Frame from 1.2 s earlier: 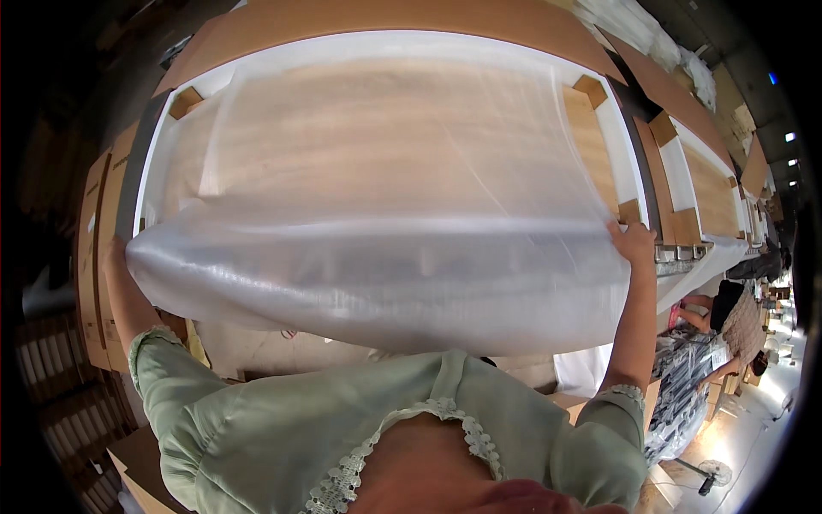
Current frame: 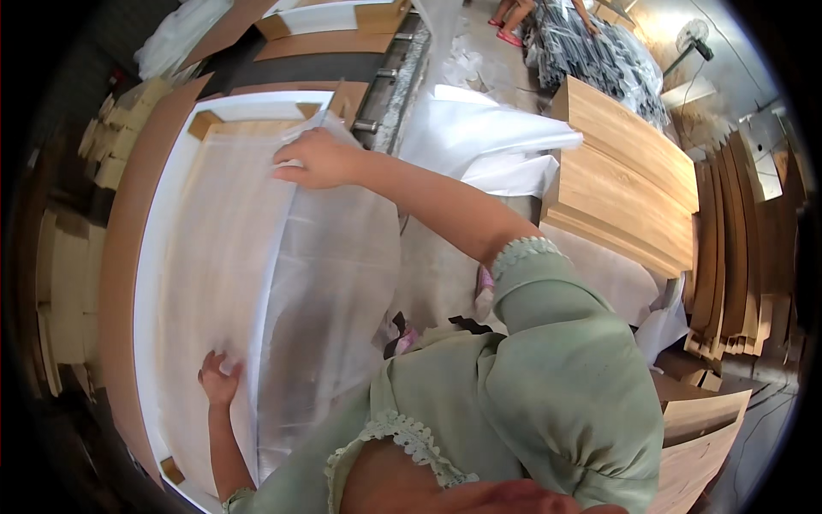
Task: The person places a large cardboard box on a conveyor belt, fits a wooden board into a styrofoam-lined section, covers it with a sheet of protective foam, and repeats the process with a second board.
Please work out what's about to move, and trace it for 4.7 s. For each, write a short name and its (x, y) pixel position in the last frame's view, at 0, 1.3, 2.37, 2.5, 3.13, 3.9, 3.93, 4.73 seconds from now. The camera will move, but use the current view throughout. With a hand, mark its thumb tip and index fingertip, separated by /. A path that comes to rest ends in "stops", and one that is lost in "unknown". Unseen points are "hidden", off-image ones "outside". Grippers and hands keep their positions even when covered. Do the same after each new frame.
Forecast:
translucent white foam sheet: (276, 289) hidden hidden hidden (322, 319) stops
large light wooden board: (619, 208) (606, 184) (610, 154) (594, 153) (503, 125) (193, 350) (193, 351) (181, 316)
left hand: (236, 360)/(218, 345) (524, 206)/(521, 206) (563, 112)/(539, 106) (562, 97)/(535, 91) (422, 9)/(378, 38) (151, 438)/(164, 451) (153, 447)/(167, 459) (135, 392)/(140, 397)
right hand: (288, 178)/(290, 166) (549, 214)/(569, 213) (589, 236)/(578, 229) (628, 256)/(618, 251) (612, 184)/(597, 177) (321, 205)/(311, 202) (311, 217)/(303, 214) (262, 205)/(260, 205)

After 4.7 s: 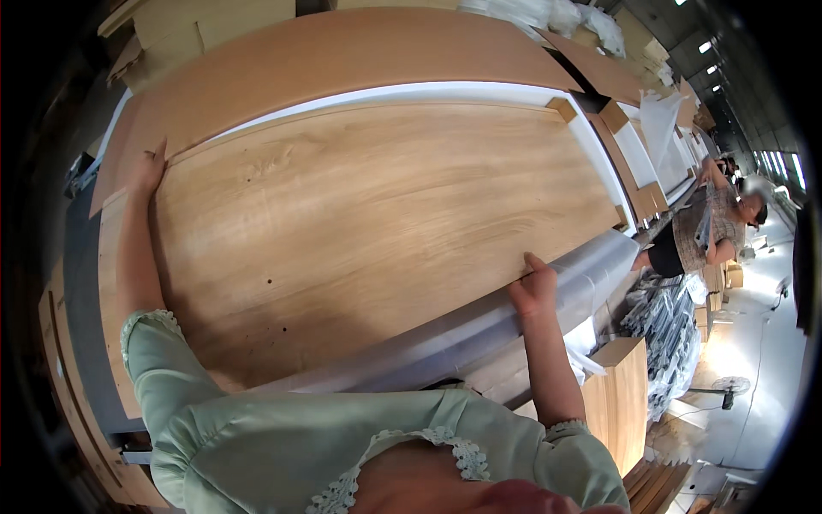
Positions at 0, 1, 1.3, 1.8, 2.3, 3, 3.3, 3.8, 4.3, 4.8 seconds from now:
large light wooden board: (379, 218) (340, 231) (362, 231) (355, 249) (365, 236) (423, 245) stops
left hand: (163, 146)/(156, 153) (224, 132)/(209, 138) (206, 175)/(195, 177) (172, 278)/(163, 281) (272, 273)/(249, 247) (339, 430)/(324, 422) (348, 495)/(342, 493) (361, 453)/(360, 453) (363, 481)/(361, 480) (268, 491)/(268, 491)
right hand: (529, 252)/(517, 242) (552, 243)/(535, 249) (574, 242)/(562, 239) (538, 266)/(540, 256) (531, 267)/(531, 262) (552, 269)/(546, 260) (533, 268)/(527, 257) (558, 212)/(559, 207) (515, 211)/(515, 202) (217, 465)/(208, 458)

